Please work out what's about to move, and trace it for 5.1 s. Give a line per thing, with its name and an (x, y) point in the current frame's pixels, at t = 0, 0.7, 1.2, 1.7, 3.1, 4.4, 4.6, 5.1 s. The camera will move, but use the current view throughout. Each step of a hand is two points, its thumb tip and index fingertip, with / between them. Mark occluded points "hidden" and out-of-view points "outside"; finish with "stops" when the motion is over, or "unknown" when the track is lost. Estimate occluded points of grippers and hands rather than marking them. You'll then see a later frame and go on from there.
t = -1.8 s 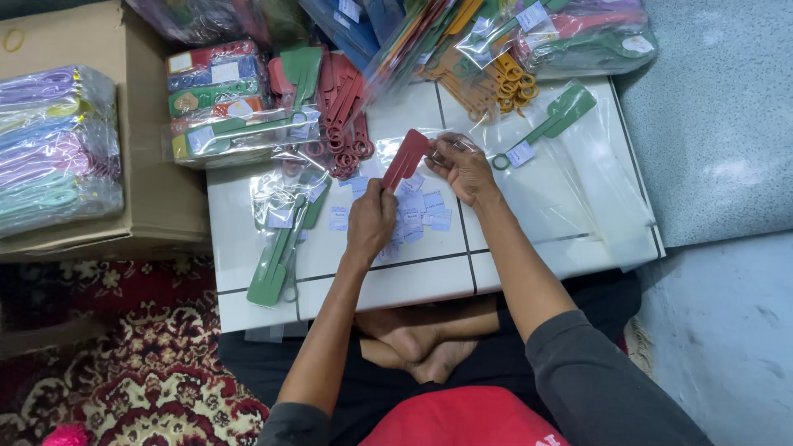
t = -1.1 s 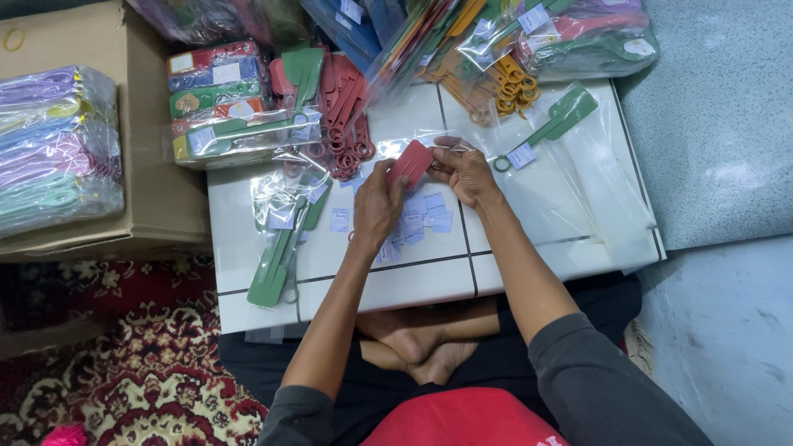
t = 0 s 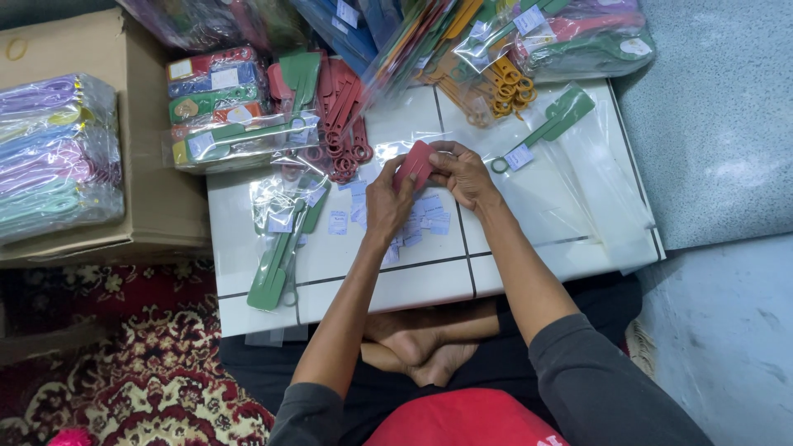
red plastic spatula: (403, 181) (403, 165) (411, 156) (410, 160) (410, 164) (406, 162) (407, 159) (400, 156)
clear plastic sleeve: (471, 126) (457, 125) (452, 136) (449, 138) (454, 138) (452, 136) stops
small paper label: hidden hidden hidden hidden (416, 156) (438, 143) (439, 142) (432, 136)
left hand: (413, 175)/(407, 155) (399, 179)/(397, 163) (388, 214)/(394, 207) (413, 226)/(408, 208) (415, 164)/(406, 156) (415, 164)/(405, 146) (391, 187)/(373, 161) (367, 183)/(366, 174)
right hand: (428, 155)/(430, 145) (435, 144)/(435, 146) (441, 140)/(439, 135) (446, 142)/(443, 136) (443, 143)/(439, 142) (444, 143)/(438, 143) (447, 142)/(442, 142) (429, 159)/(432, 149)

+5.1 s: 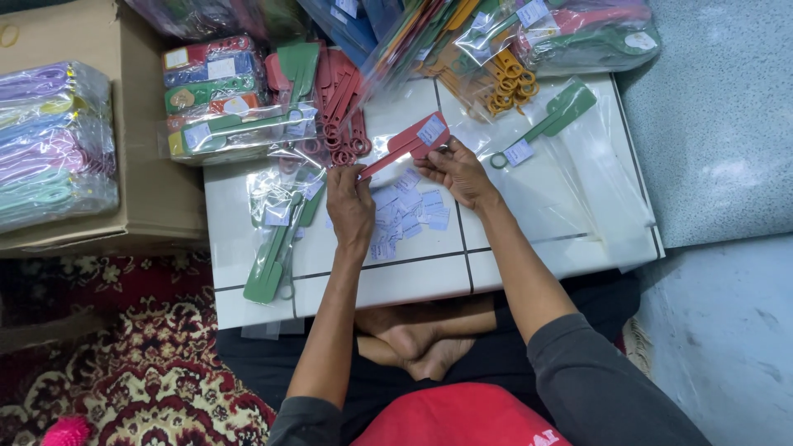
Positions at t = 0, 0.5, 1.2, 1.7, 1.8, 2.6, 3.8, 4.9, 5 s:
red plastic spatula: (399, 150) (403, 151) (419, 166) (431, 152) (438, 142) (471, 134) (448, 142) (472, 135) (472, 135)
clear plastic sleeve: (446, 128) (447, 129) (457, 142) (458, 137) (456, 132) (469, 135) (453, 141) (467, 137) (467, 137)
small paper label: (431, 130) (431, 133) (451, 145) (466, 128) (469, 122) (498, 121) (474, 131) (495, 123) (496, 122)
left hand: (365, 177)/(364, 167) (388, 178)/(373, 174) (400, 188)/(392, 180) (387, 178)/(378, 172) (391, 172)/(376, 171) (407, 160)/(403, 159) (387, 169)/(383, 163) (400, 174)/(407, 157) (401, 174)/(407, 157)
right hand: (428, 153)/(431, 143) (427, 154)/(430, 146) (478, 118)/(452, 112) (459, 114)/(449, 110) (442, 119)/(438, 112) (428, 137)/(423, 129) (478, 127)/(467, 116) (455, 136)/(455, 117) (454, 136)/(454, 117)

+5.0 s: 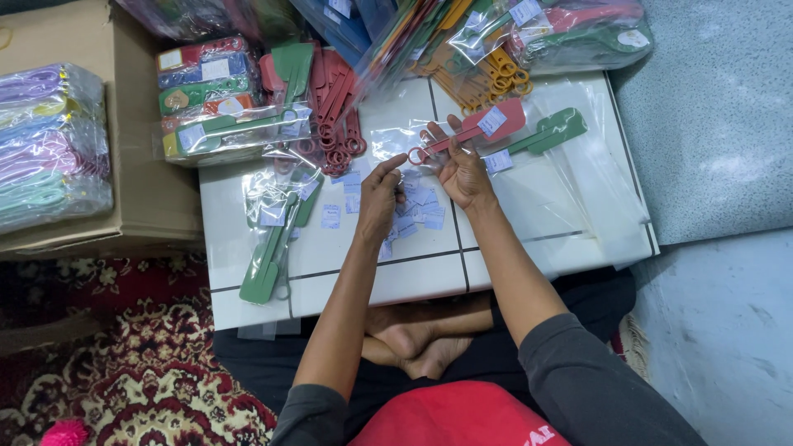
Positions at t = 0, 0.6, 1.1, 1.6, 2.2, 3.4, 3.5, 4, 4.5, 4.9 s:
red plastic spatula: (468, 134) (469, 132) (471, 130) (448, 136) (433, 137) (261, 214) (247, 227) (254, 226) (244, 243) (244, 243)
clear plastic sleeve: (463, 136) (467, 134) (469, 132) (443, 137) (429, 139) (235, 228) (238, 224) (254, 226) (245, 237) (245, 237)
small paper label: (492, 121) (493, 118) (495, 116) (475, 124) (459, 124) (289, 197) (280, 236) (260, 250) (238, 264) (238, 264)
left hand: (398, 173)/(404, 157) (404, 168)/(403, 158) (405, 174)/(412, 160) (374, 170)/(344, 159) (374, 165)/(372, 166) (221, 224)/(241, 229) (205, 220)/(216, 226) (250, 212)/(234, 207) (394, 175)/(395, 163) (392, 150)/(390, 149)
right hand: (451, 136)/(450, 117) (451, 135)/(449, 116) (450, 136)/(448, 117) (465, 128)/(446, 118) (470, 128)/(441, 124) (459, 129)/(437, 122) (458, 130)/(437, 122) (455, 132)/(436, 124) (436, 139)/(420, 148) (429, 140)/(414, 153)

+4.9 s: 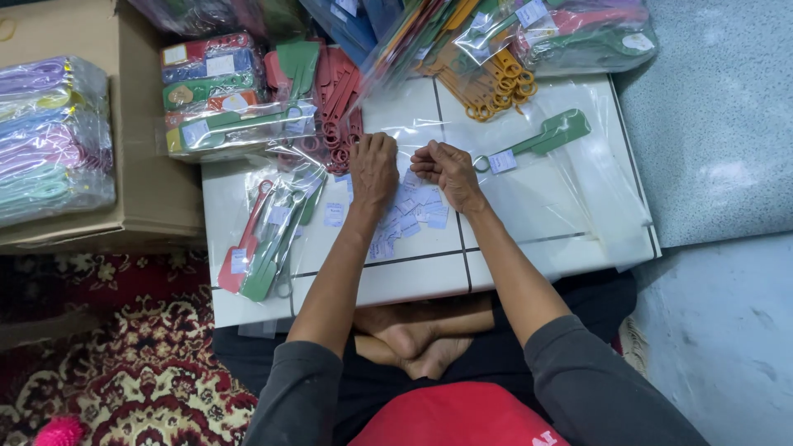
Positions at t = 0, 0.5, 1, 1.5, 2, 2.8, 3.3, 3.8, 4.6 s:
clear plastic sleeve: (415, 139) (422, 139) (431, 138) (439, 134) (434, 129) (448, 119) (449, 120) (462, 119) (447, 136)
left hand: (394, 149)/(392, 148) (408, 151)/(393, 132) (391, 135)/(387, 138) (358, 167)/(361, 168) (395, 166)/(387, 161) (402, 162)/(405, 163) (402, 165)/(402, 169) (382, 172)/(382, 176) (447, 153)/(438, 167)
right hand: (431, 140)/(416, 152) (412, 154)/(407, 166) (409, 153)/(406, 157) (418, 142)/(440, 119) (437, 147)/(413, 144) (417, 161)/(430, 130) (420, 151)/(426, 130) (448, 135)/(436, 127) (436, 151)/(429, 136)

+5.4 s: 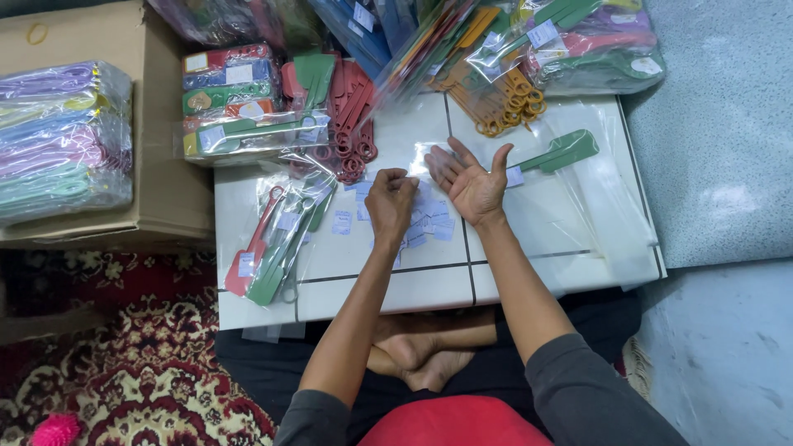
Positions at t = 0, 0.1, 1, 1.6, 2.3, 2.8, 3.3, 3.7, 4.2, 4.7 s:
clear plastic sleeve: (461, 131) (458, 134) (469, 135) (472, 128) (476, 128) (476, 129) (478, 128) (479, 132) (488, 131) (485, 129)
left hand: (413, 180)/(405, 174) (418, 177)/(412, 175) (411, 178)/(404, 170) (409, 209)/(395, 193) (402, 207)/(396, 191) (396, 189)/(393, 177) (397, 164)/(382, 149) (414, 150)/(416, 140) (446, 112)/(438, 104) (460, 117)/(457, 95)
right hand: (514, 146)/(450, 137) (456, 152)/(436, 150) (441, 159)/(441, 153) (452, 154)/(452, 150) stops

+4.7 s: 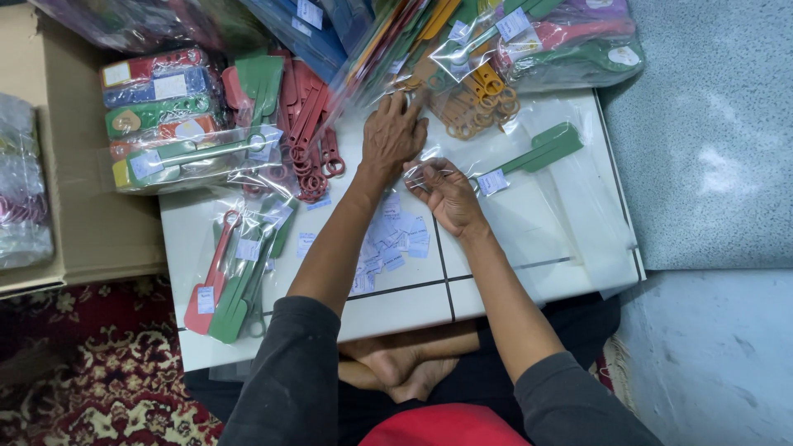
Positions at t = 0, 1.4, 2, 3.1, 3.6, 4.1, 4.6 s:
orange plastic spatula: hidden (388, 118) (362, 154) (375, 200) (367, 205) (367, 204) (376, 207)
orange plastic spatula: hidden (395, 107) (371, 154) (363, 164) stops
left hand: (427, 120)/(422, 95) (398, 133)/(379, 129) (353, 191)/(350, 178) (362, 231)/(365, 217) (353, 227)/(356, 206) (354, 223)/(355, 201) (361, 224)/(364, 204)

